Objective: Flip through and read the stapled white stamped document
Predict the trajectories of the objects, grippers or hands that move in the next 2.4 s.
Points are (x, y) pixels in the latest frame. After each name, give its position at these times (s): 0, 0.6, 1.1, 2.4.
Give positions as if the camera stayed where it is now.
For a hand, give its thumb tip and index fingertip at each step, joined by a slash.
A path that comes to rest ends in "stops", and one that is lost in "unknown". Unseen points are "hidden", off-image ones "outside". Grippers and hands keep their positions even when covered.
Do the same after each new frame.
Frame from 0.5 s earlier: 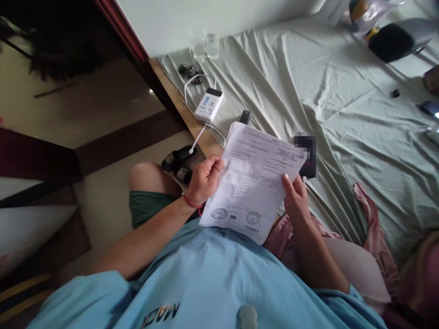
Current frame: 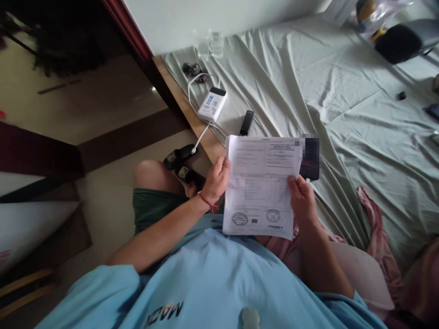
stapled white stamped document: (263, 186) (269, 184) (272, 187) (264, 182)
left hand: (229, 160)/(227, 169) (234, 150)/(241, 148) unknown
right hand: (289, 177)/(281, 174) (297, 176)/(292, 172) (294, 167)/(291, 170) (284, 162)/(285, 167)

